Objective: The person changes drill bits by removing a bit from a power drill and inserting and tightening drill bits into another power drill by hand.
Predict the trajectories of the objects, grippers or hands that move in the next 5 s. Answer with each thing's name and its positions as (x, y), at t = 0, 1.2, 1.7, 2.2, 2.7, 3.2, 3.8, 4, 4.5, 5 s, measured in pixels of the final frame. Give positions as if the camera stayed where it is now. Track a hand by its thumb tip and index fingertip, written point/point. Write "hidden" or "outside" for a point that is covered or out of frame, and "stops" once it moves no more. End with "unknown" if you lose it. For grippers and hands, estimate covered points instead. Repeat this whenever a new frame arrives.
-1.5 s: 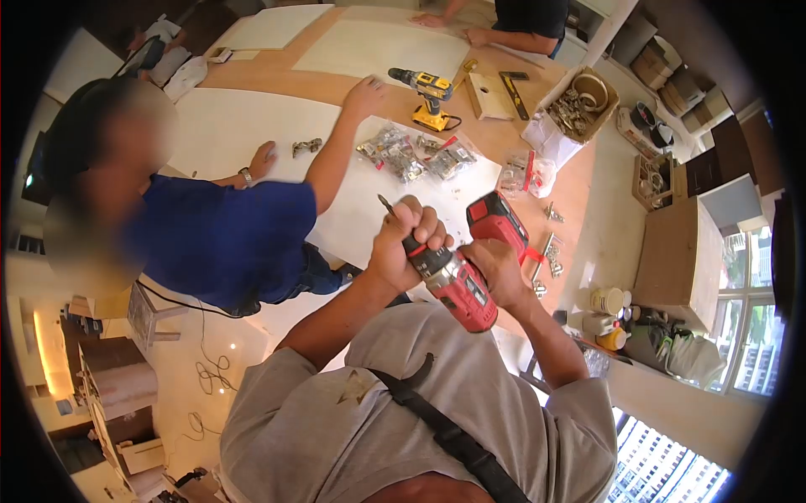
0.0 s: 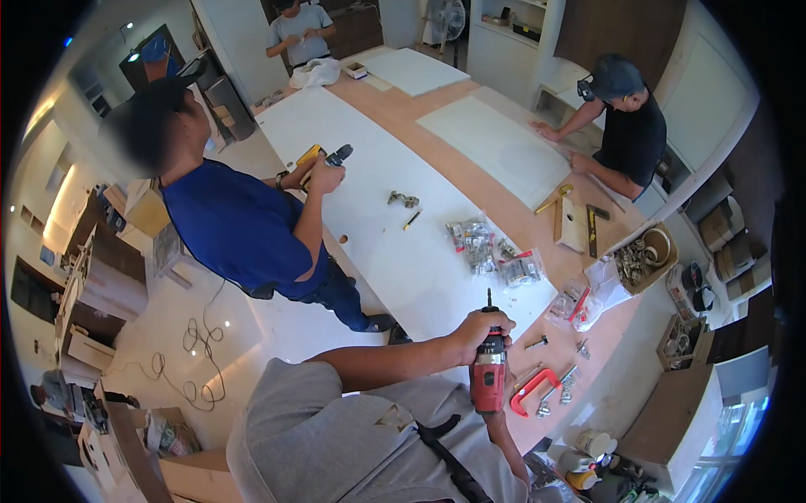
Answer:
red cordless drill: (489, 371) (471, 360) (458, 357) stops
T-shaped Forstner bit: (536, 342) (541, 341) (544, 342) (482, 246) (431, 217) (431, 221) (434, 227) (435, 227) (440, 229) (441, 229)
thin dark drill bit: (489, 298) (452, 299) (441, 301) (446, 296) (442, 292) stops
left hand: (509, 324)/(503, 327) (473, 317)/(464, 319) (466, 317)/(457, 319) (470, 314)/(465, 317) (466, 309)/(461, 311) stops
right hand: (478, 365)/(487, 362) (528, 347)/(526, 343) (535, 338)/(539, 348) (476, 254)/(472, 257) (428, 223)/(426, 229) (429, 229)/(429, 234) (431, 234)/(430, 240) stops

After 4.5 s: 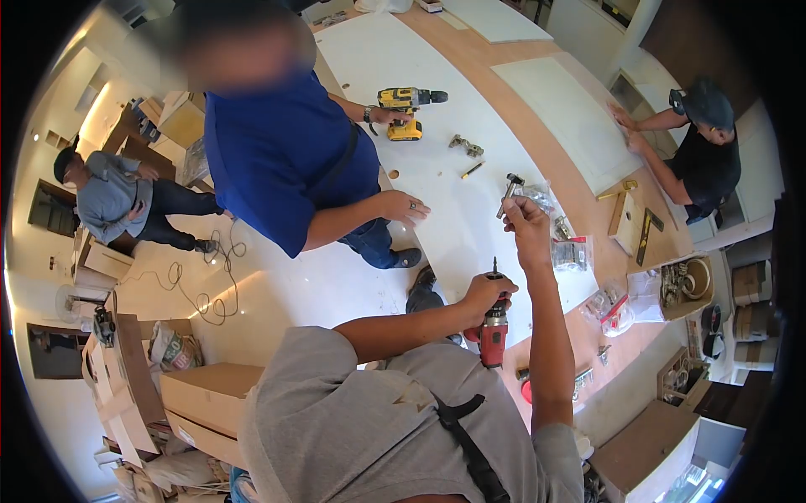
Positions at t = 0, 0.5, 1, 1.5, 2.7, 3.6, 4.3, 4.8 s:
red cordless drill: (492, 336) (493, 335) (494, 335) (493, 333) (492, 318) stops
T-shaped Forstner bit: (510, 192) (511, 193) (516, 198) (518, 203) (564, 321) (570, 328) (551, 251) (572, 329)
thin dark drill bit: (495, 264) (495, 265) (494, 263) (493, 262) (488, 252) (488, 250) stops
left hand: (515, 288)/(508, 290) (516, 288)/(510, 290) (514, 286)/(507, 289) (512, 286)/(509, 288) (507, 270)/(503, 273) (503, 272)/(500, 272) (502, 271)/(494, 258) (492, 287)/(485, 252)
right hand: (507, 201)/(503, 205) (508, 202)/(504, 206) (513, 207)/(509, 212) (515, 211)/(512, 217) (561, 324)/(558, 329) (564, 332)/(564, 336) (549, 262)/(552, 261) (564, 335)/(561, 338)

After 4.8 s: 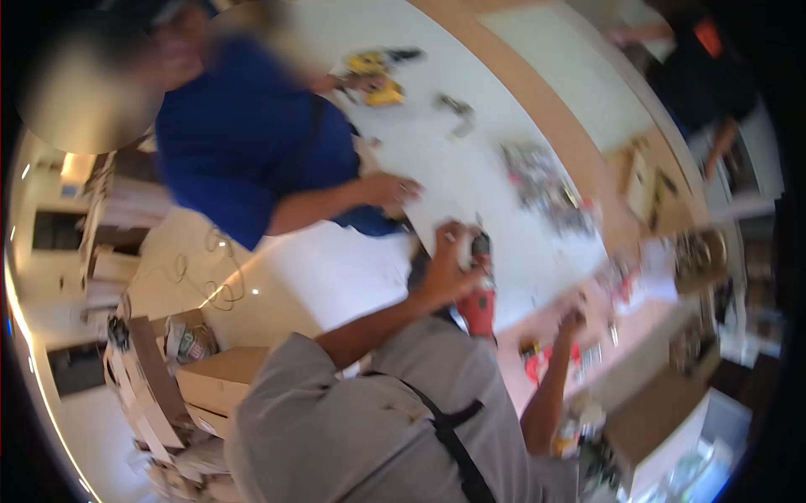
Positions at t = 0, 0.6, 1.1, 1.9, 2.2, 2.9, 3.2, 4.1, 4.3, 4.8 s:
red cordless drill: (479, 297) (474, 297) (475, 296) (480, 293) (492, 297) (582, 341) (565, 336) (544, 389) (541, 397) (513, 354)
thin dark drill bit: (479, 220) (476, 221) (477, 222) (479, 219) (486, 224) (614, 206) (593, 205) (525, 287) (490, 280) (495, 231)
left hand: (482, 267)/(471, 227) (484, 269)/(471, 225) (484, 264)/(469, 224) (490, 230)/(490, 236) (495, 227)/(493, 236) (572, 347)/(598, 211) (545, 388)/(600, 226) (514, 389)/(563, 346) (485, 420)/(521, 382) (534, 277)/(492, 293)
right hand: (571, 306)/(569, 308) (570, 300)/(571, 308) (570, 302)/(573, 310) (463, 310)/(478, 284) (472, 305)/(482, 291) (530, 309)/(541, 299) (527, 312)/(532, 303) (483, 371)/(497, 342) (491, 395)/(492, 359) (475, 328)/(484, 321)

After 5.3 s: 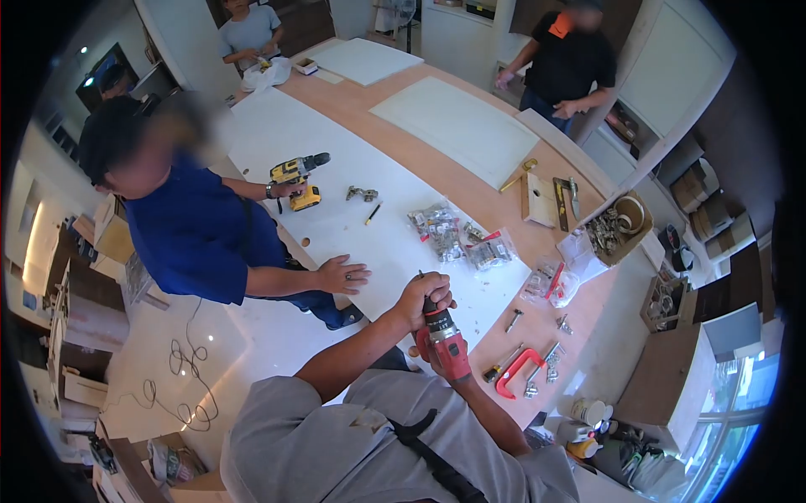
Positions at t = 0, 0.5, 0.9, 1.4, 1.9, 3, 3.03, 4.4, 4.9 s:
red cordless drill: (446, 345) (439, 346) (451, 342) (448, 348) (461, 354) (458, 358) (459, 359) (466, 362) (468, 379)
thin dark drill bit: (422, 275) (406, 295) (427, 275) (421, 286) (437, 288) (437, 292) (436, 292) (367, 257) (387, 274)
left hand: (445, 276)/(430, 291) (425, 293)/(423, 298) (440, 302)/(443, 286) (418, 284)/(431, 286) (439, 312)/(451, 293) (445, 308)/(455, 297) (444, 310)/(453, 297) (391, 276)/(380, 266) (459, 344)/(453, 326)
right hand: (423, 343)/(426, 338) (440, 341)/(442, 330) (444, 341)/(449, 333) (438, 350)/(448, 334) (442, 358)/(451, 343) (446, 360)/(454, 349) (446, 360)/(454, 350) (451, 366)/(455, 362) (454, 382)/(454, 374)

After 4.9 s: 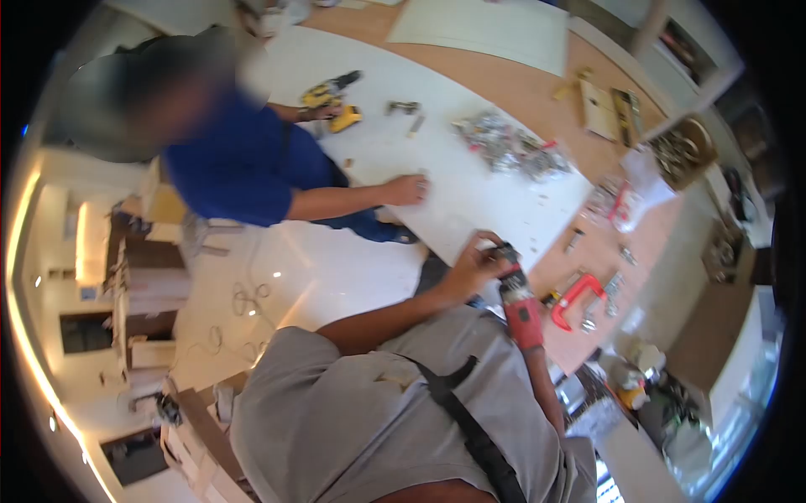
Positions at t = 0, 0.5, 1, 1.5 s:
red cordless drill: (519, 304) (515, 385) (503, 436) (575, 456)
thin dark drill bit: (433, 187) (459, 207) stops
left hand: (507, 262)/(502, 241) (509, 358)/(519, 334) (460, 249)/(453, 213) (578, 388)/(587, 380)
right hand: (506, 306)/(506, 298) (497, 382)/(501, 373) (489, 429)/(497, 423) (567, 454)/(573, 453)

